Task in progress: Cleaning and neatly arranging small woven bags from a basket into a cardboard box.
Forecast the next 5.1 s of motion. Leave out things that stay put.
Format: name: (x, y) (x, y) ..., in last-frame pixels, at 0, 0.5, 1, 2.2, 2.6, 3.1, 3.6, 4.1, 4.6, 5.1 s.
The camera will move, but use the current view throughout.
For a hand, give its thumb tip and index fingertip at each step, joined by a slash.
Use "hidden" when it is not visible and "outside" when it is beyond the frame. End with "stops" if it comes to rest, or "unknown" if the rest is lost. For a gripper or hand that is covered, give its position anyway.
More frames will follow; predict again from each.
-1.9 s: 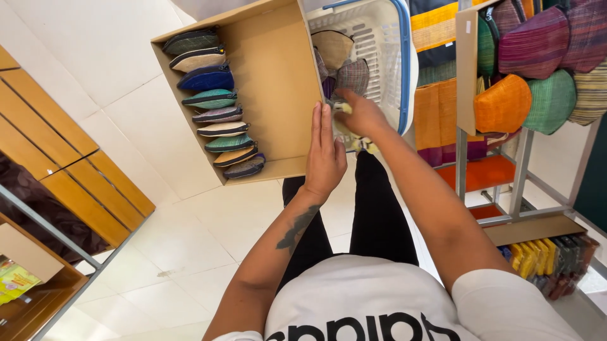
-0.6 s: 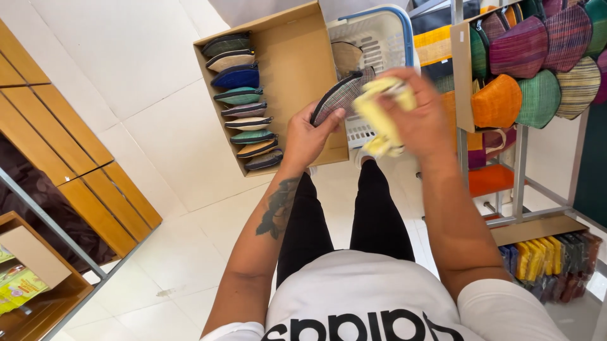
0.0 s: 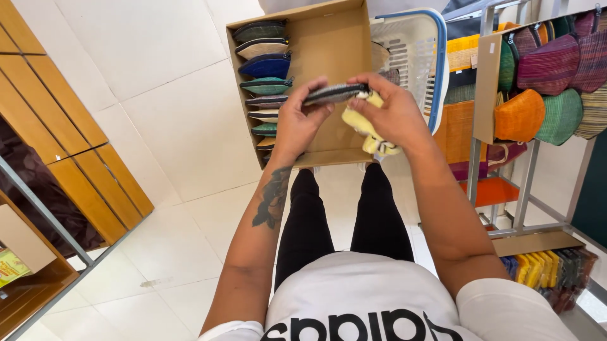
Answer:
yellow cloth: (368, 125) (340, 82) (334, 71) (390, 93) (413, 102) (396, 100) (454, 95) (400, 102) (388, 126) (358, 116)
grey striped woven pouch: (336, 94) (324, 35) (317, 23) (322, 19) stops
grey striped woven pouch: (390, 77) (390, 77) (390, 77) (390, 77) (390, 77) (393, 84) (437, 76) (373, 75) (345, 106) (334, 81)
left hand: (332, 110)/(324, 80) (310, 86)/(290, 58) (308, 86)/(291, 59) (369, 87)/(363, 60) (421, 99)/(414, 70) (413, 98)/(401, 73) (418, 95)/(428, 57) (374, 94)/(365, 72) (326, 108)/(327, 86) (332, 97)/(310, 68)
right hand: (352, 106)/(350, 83) (341, 48)/(342, 30) (335, 38)/(338, 14) (395, 67)/(402, 49) (409, 88)/(422, 58) (392, 88)/(399, 78) (450, 85)/(451, 65) (411, 99)/(398, 75) (373, 98)/(359, 73) (349, 87)/(349, 71)

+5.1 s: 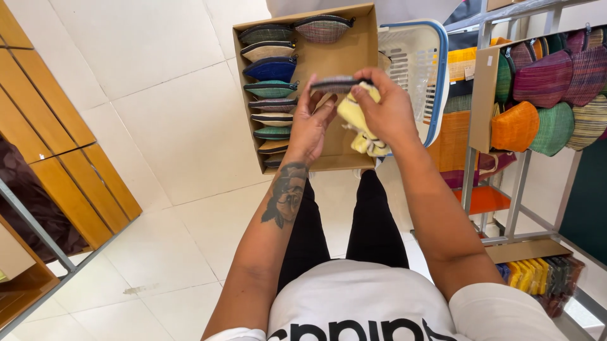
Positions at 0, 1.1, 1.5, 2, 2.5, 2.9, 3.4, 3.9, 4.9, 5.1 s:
yellow cloth: (360, 121) (346, 131) (354, 130) (351, 111) (336, 96) (339, 90) (341, 85) (334, 83) (343, 59) (354, 54)
grey striped woven pouch: (322, 29) (322, 29) (322, 29) (322, 29) (322, 29) (322, 29) (322, 29) (322, 29) (330, 23) (337, 20)
grey striped woven pouch: (338, 85) (328, 73) (343, 81) (343, 68) (328, 53) (332, 45) (331, 43) (318, 41) (324, 45) (325, 42)
left hand: (334, 102)/(313, 73) (336, 86)/(312, 54) (334, 92)/(332, 71) (317, 88)/(316, 66) (299, 88)/(289, 62) (307, 73)/(292, 45) (305, 72)/(288, 43) (306, 75)/(286, 42) (312, 50)/(305, 29) (307, 49)/(303, 31)
right hand: (353, 92)/(354, 77) (344, 102)/(340, 93) (347, 105)/(350, 87) (353, 79)/(355, 63) (340, 61)/(339, 50) (346, 54)/(346, 41) (344, 52)/(344, 38) (333, 52)/(341, 41) (348, 32)/(351, 22) (362, 27)/(364, 18)

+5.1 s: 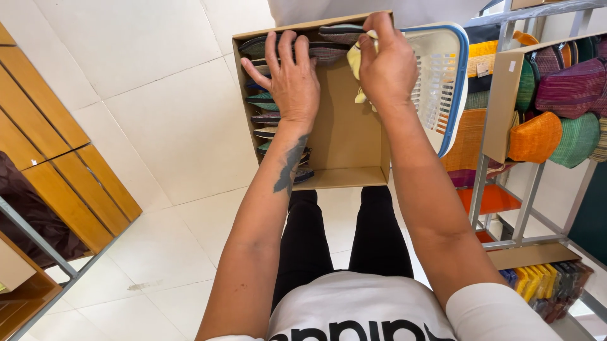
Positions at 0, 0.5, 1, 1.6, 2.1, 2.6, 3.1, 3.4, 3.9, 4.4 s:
yellow cloth: (358, 68) (382, 99) (355, 142) hidden hidden (351, 101) (340, 101) (343, 99) (374, 97) (413, 139)
grey striped woven pouch: (340, 33) (357, 67) (336, 93) (329, 74) (308, 69) (311, 71) (308, 70) (309, 69) stops
grey striped woven pouch: (327, 52) (315, 41) stops
left hand: (308, 58)/(304, 41) (310, 63)/(304, 43) (322, 93)/(322, 80) (286, 74)/(276, 72) (287, 77)/(273, 65) (284, 76)/(256, 55) (286, 74)/(255, 54) (286, 71)/(253, 52) (330, 85)/(297, 57) (413, 140)/(427, 118)
right hand: (367, 39)/(369, 31) (381, 76)/(380, 64) (340, 118)/(347, 96) (354, 85)/(349, 72) (337, 73)/(327, 61) (331, 85)/(356, 35) (323, 82)/(332, 32) (326, 82)/(344, 28) (376, 75)/(382, 52) (410, 117)/(396, 103)

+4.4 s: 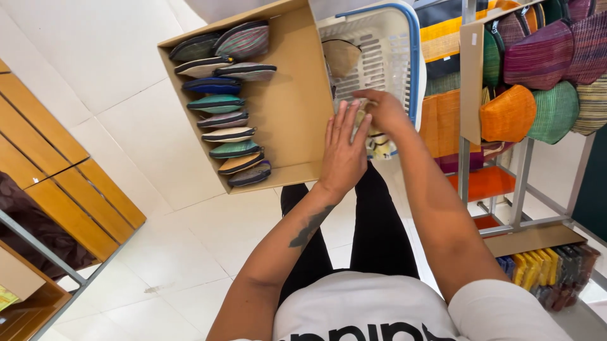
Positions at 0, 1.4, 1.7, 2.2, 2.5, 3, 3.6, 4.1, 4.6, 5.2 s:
yellow cloth: (374, 134) (375, 140) (327, 155) (285, 143) (286, 135) (275, 128) (331, 114) (366, 112) (348, 96) (372, 134)
grey striped woven pouch: hidden (326, 102) (300, 130) (271, 103) (270, 96) (258, 96) (258, 91) stops
beige woven pouch: (340, 57) (340, 57) (340, 57) (340, 57) (340, 57) (340, 57) (340, 57) (340, 57) (342, 56) (347, 98)
left hand: (363, 138)/(370, 115) (322, 117)/(306, 97) (297, 141)/(288, 122) (236, 119)/(223, 102) (239, 112)/(231, 102) (241, 116)/(217, 98) (319, 132)/(320, 107) (346, 120)/(336, 93) (346, 115)/(336, 86) (341, 95)/(331, 62)
right hand: (367, 111)/(352, 98) (376, 112)/(388, 96) (315, 135)/(320, 91) (285, 113)/(284, 101) (285, 103)/(283, 92) (271, 101)/(268, 90) (332, 100)/(337, 81) (362, 93)/(359, 62) (352, 69)/(355, 65) (361, 134)/(367, 121)

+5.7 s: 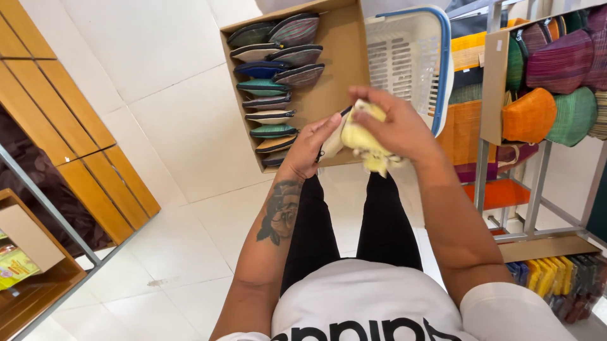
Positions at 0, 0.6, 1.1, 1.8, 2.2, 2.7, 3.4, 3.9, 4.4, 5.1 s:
yellow cloth: (366, 138) (337, 122) (321, 125) (319, 122) (332, 131) (397, 116) (376, 140) (380, 126) (417, 123) (352, 149)
beige woven pouch: (335, 135) (321, 91) (307, 91) stops
purple woven pouch: hidden hidden hidden hidden hidden hidden (359, 88) (368, 79) (393, 72) (328, 116)
left hand: (335, 118)/(342, 114) (289, 116)/(277, 92) (289, 118)/(278, 98) (290, 118)/(278, 97) (302, 114)/(288, 91) (363, 103)/(355, 76) (379, 89)/(371, 61) (382, 81)/(364, 52) (383, 80)/(358, 42) (316, 124)/(315, 111)
right hand: (358, 118)/(352, 90) (338, 95)/(341, 81) (323, 96)/(326, 83) (319, 94)/(326, 75) (331, 106)/(353, 77) (420, 80)/(420, 71) (354, 97)/(361, 103) (375, 85)/(378, 86) (413, 85)/(421, 75) (342, 125)/(343, 109)

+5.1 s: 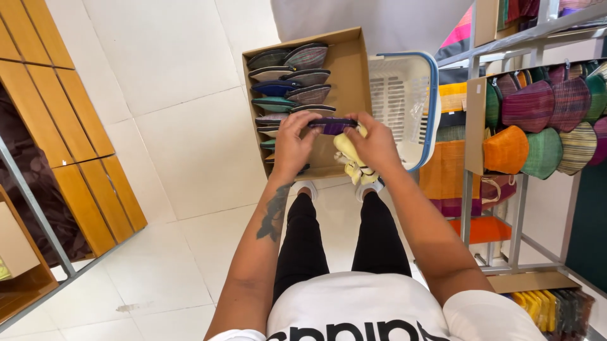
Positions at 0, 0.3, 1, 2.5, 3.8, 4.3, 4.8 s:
yellow cloth: (352, 155) (343, 158) (338, 156) hidden (386, 150) (393, 143) (402, 134)
purple woven pouch: (332, 125) (323, 130) (317, 126) (310, 120) stops
beige woven pouch: hidden hidden hidden hidden hidden (377, 114) (398, 92)
left hand: (321, 130)/(322, 117) (307, 138)/(308, 117) (295, 136)/(293, 131) (387, 93)/(384, 76) (375, 108)/(374, 93) (398, 102)/(402, 88) (398, 96)/(400, 79)
right hand: (344, 133)/(346, 119) (339, 138)/(337, 126) (332, 133)/(330, 122) (360, 138)/(360, 137) (358, 135)/(361, 128) (376, 127)/(387, 116) (395, 113)/(398, 109)

